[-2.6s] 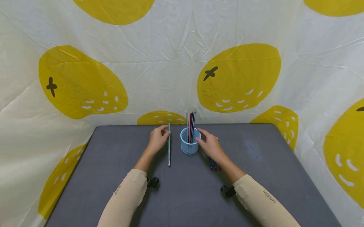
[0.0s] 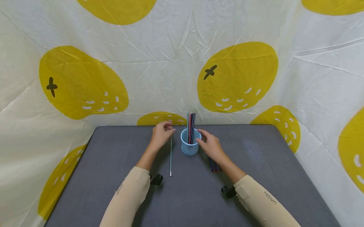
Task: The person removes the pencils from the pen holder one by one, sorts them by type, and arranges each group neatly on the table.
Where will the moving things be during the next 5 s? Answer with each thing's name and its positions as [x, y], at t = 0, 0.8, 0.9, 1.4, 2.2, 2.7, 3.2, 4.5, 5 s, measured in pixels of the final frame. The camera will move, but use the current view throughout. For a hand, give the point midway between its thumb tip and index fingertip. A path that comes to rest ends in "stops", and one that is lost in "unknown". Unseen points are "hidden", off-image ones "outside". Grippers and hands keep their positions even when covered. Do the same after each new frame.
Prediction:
teal pencil: [188, 132] [188, 132] [188, 132] [188, 132] [182, 120] [172, 120] [162, 137] [165, 157] [165, 157]
left hand: [177, 127] [189, 119] [190, 119] [191, 120] [184, 106] [175, 103] [166, 122] [170, 143] [171, 144]

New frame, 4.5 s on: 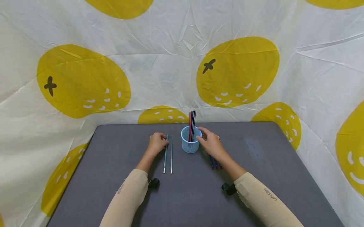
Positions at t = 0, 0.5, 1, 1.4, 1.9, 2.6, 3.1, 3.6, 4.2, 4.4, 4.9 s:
red pencil: [190, 130] [190, 130] [190, 130] [190, 130] [190, 130] [190, 130] [190, 130] [188, 126] [179, 114] [170, 119] [159, 140]
left hand: [171, 141] [171, 141] [171, 141] [171, 141] [173, 129] [192, 118] [194, 119] [192, 114] [182, 97] [173, 103] [163, 126]

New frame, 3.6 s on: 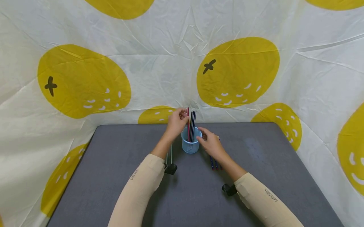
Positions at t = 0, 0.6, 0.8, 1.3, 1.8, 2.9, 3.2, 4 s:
red pencil: [188, 127] [179, 114] [170, 119] [159, 140] [161, 152] stops
left hand: [192, 114] [183, 98] [173, 103] [164, 126] [166, 138] [166, 141] [166, 141] [174, 125]

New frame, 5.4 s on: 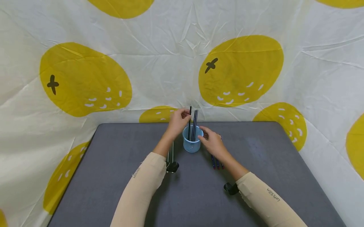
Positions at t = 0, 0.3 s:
black pencil: [189, 125] [188, 117]
left hand: [194, 114] [192, 106]

